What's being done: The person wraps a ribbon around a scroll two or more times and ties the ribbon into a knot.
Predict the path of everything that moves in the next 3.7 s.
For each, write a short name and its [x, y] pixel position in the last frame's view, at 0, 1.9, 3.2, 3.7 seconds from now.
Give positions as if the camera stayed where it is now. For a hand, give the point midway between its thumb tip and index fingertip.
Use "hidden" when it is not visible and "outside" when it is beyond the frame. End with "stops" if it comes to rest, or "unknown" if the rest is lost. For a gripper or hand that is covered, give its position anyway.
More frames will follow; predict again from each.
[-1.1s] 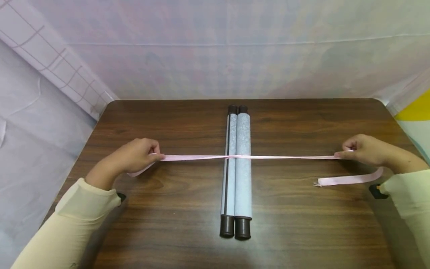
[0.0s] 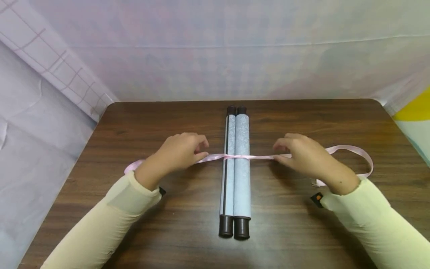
left hand: [206, 152] [213, 157] [213, 157] unknown

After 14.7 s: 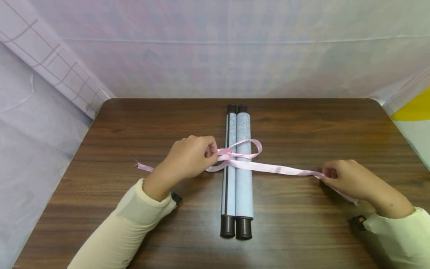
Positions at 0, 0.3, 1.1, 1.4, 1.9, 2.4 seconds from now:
left hand: [214, 155] [215, 153] [212, 156] [212, 157] [214, 156] [225, 142]
right hand: [319, 179] [331, 178] [347, 177] [349, 177] [328, 169] [256, 167]

